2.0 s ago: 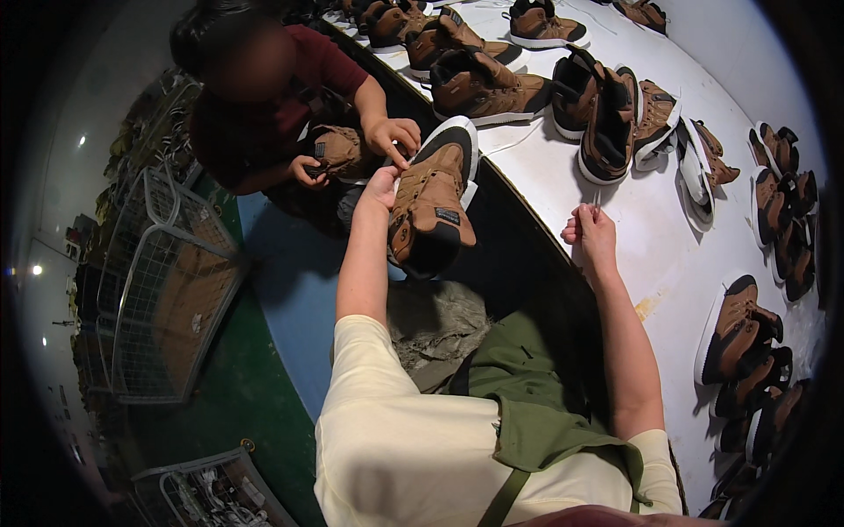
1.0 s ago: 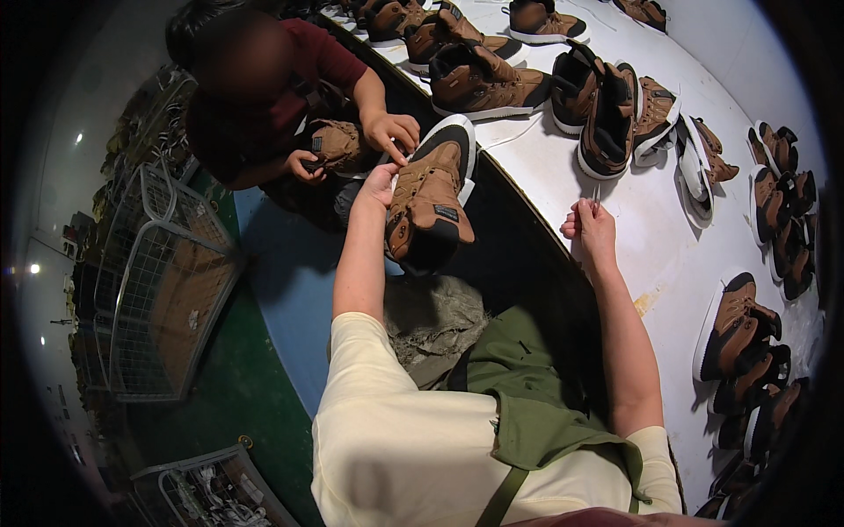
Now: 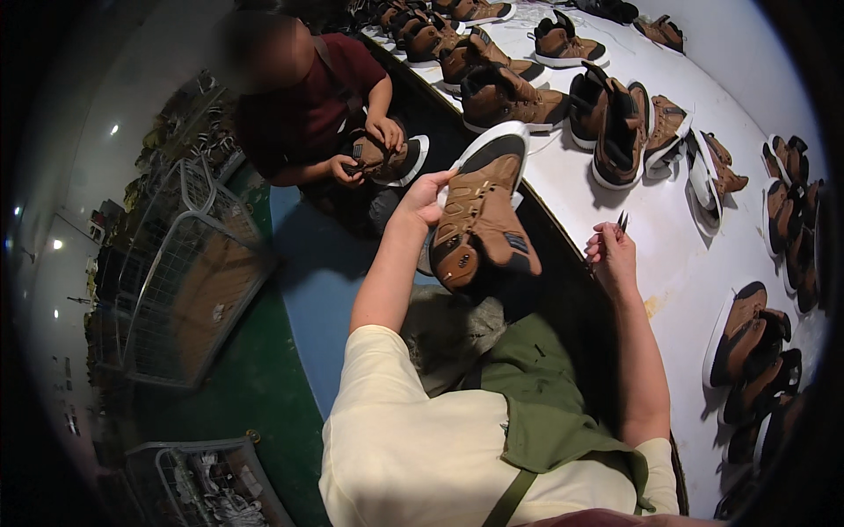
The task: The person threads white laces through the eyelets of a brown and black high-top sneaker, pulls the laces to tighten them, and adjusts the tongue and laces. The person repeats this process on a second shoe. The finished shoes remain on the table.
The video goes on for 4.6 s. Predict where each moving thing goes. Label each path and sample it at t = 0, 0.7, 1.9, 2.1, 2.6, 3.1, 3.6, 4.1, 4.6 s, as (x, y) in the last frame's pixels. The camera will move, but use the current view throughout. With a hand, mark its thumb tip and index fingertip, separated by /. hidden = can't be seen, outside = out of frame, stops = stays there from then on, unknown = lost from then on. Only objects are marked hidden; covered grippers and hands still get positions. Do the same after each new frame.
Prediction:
brown and black high-top sneaker: (480, 211) (637, 272) (660, 289) (658, 291) (639, 278) (633, 257) (631, 273) (639, 285) (673, 298)
pink thread snips: (620, 227) (705, 341) (695, 362) (693, 363) (684, 367) (685, 388) (687, 408) stops
left hand: (450, 167)/(468, 170) (653, 215)/(657, 229) (687, 242)/(684, 256) (688, 244)/(684, 257) (682, 236)/(672, 245) (665, 216)/(662, 221) (670, 227)/(665, 235) (680, 242)/(671, 243) (737, 295)/(741, 287)
right hand: (606, 222)/(595, 228) (688, 321)/(681, 314) (679, 341)/(683, 338) (678, 342)/(682, 339) (671, 366)/(678, 363) (676, 386)/(684, 379) (721, 477)/(726, 483) (722, 500)/(720, 505) (757, 419)/(768, 412)

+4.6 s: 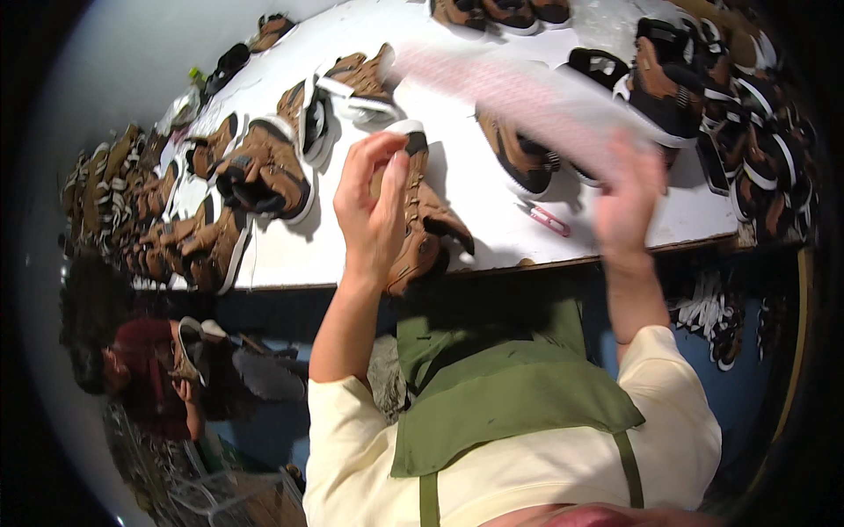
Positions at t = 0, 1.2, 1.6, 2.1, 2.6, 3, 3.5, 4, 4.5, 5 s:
brown and black high-top sneaker: (419, 217) (419, 217) (419, 217) (419, 217) (419, 217) (419, 217) (397, 203) (389, 211) stops
white sheet of red stickers: (527, 105) (467, 171) (468, 170) (553, 228) (741, 186) (719, 189) stops
left hand: (402, 156)/(402, 142) (451, 173)/(453, 157) (452, 175)/(451, 165) (361, 188)/(361, 183) (360, 190)/(362, 194) (367, 191)/(369, 195) (374, 181)/(374, 187) (367, 190)/(368, 193) stops
right hand: (606, 145)/(611, 122) (513, 168)/(497, 157) (514, 171)/(493, 159) (624, 198)/(620, 188) (753, 224)/(746, 217) (730, 216)/(739, 213) (421, 194)/(428, 198) (403, 230)/(430, 196) (403, 233)/(429, 195) unknown

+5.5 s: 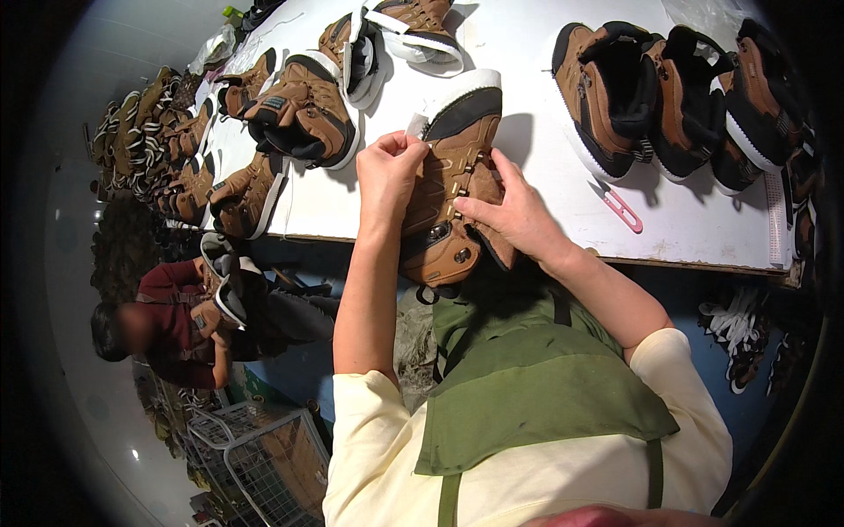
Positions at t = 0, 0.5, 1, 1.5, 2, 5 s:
brown and black high-top sneaker: (452, 183) (451, 185) (434, 174) (655, 167) hidden hidden
left hand: (424, 145)/(421, 144) (423, 145)/(404, 129) (381, 152)/(373, 125) (454, 90)/(436, 45) (785, 178)/(776, 133) unknown
right hand: (456, 203)/(487, 154) (456, 205)/(490, 153) (462, 198)/(472, 149) (633, 328)/(677, 206) unknown

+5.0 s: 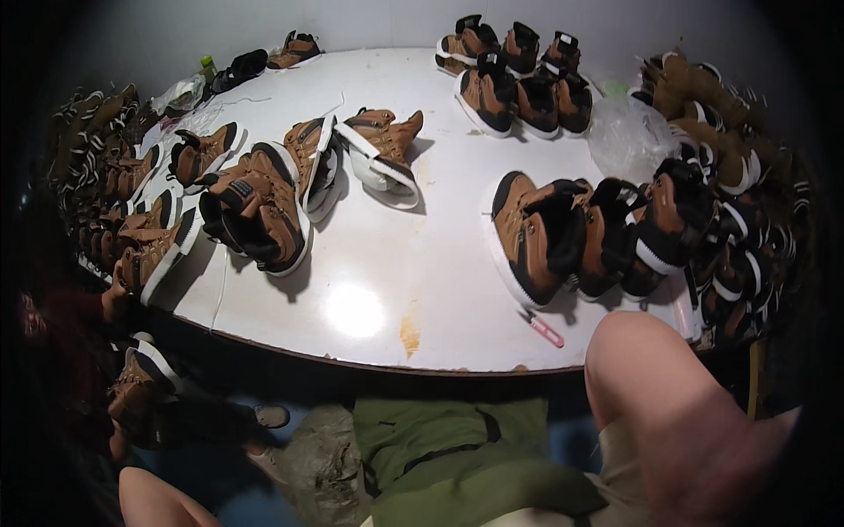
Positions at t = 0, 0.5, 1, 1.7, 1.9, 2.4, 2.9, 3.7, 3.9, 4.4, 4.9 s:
brown and black high-top sneaker: (382, 154) (382, 154) (405, 164) (398, 314) (387, 328) (424, 307) (424, 308) (424, 313) (420, 320) (428, 316) (427, 318)

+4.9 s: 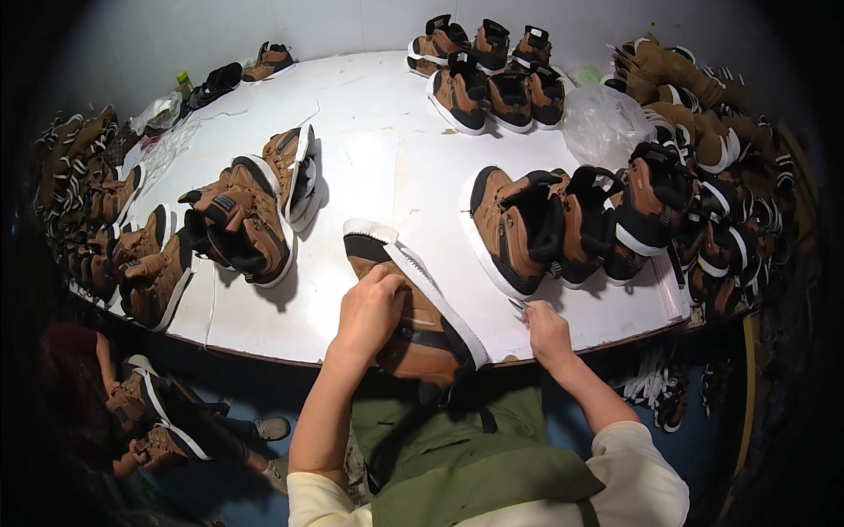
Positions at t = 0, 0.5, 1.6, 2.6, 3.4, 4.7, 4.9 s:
pink thread snips: (524, 310) (435, 294) (416, 294) hidden hidden (432, 267) (446, 239)
left hand: (401, 293)/(401, 283) (396, 292)/(396, 285) (395, 294)/(399, 283) (391, 292)/(393, 287) (394, 292)/(393, 288) (363, 305)/(362, 299) (364, 413)/(360, 414)
right hand: (525, 311)/(527, 307) (432, 307)/(432, 281) (434, 302)/(428, 290) (422, 299)/(421, 294) (420, 298)/(418, 292) (430, 280)/(434, 259) (416, 270)/(439, 248)

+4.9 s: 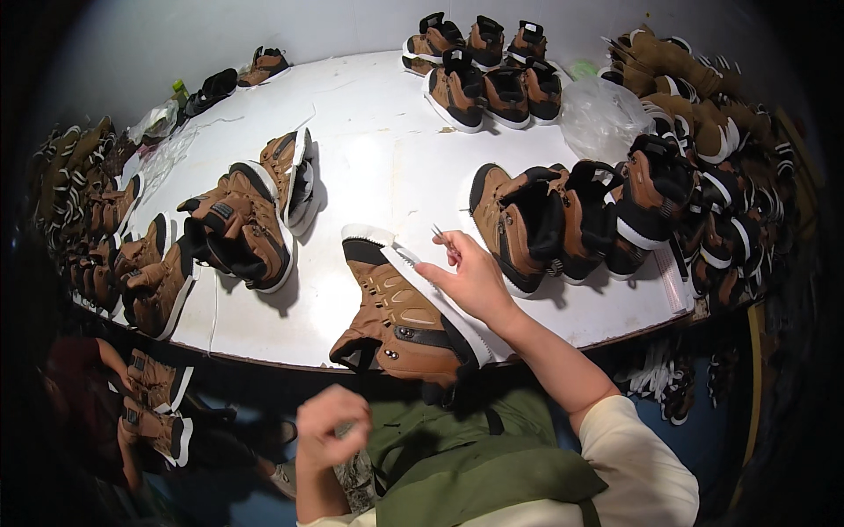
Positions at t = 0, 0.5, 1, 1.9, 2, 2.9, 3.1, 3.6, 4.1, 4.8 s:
brown and black high-top sneaker: (407, 316) (405, 311) (417, 315) (426, 320) (434, 332) (427, 336) stops
pink thread snips: (443, 240) (432, 258) (473, 264) (478, 260) (467, 259) (437, 265) (434, 267) (431, 270) stops
left hand: (366, 416)/(363, 417) (390, 350)/(395, 338) (399, 355)/(421, 346) (439, 390)/(435, 384) (438, 417)/(429, 402) (382, 328)/(381, 319) (380, 329)/(379, 322) (376, 334)/(375, 326) stops
right hand: (415, 271)/(438, 248) (429, 267)/(432, 268) (453, 275)/(449, 278) (460, 274)/(455, 280) (454, 273)/(451, 280) (428, 279)/(432, 288) (425, 280)/(431, 290) (422, 284)/(430, 294) stops

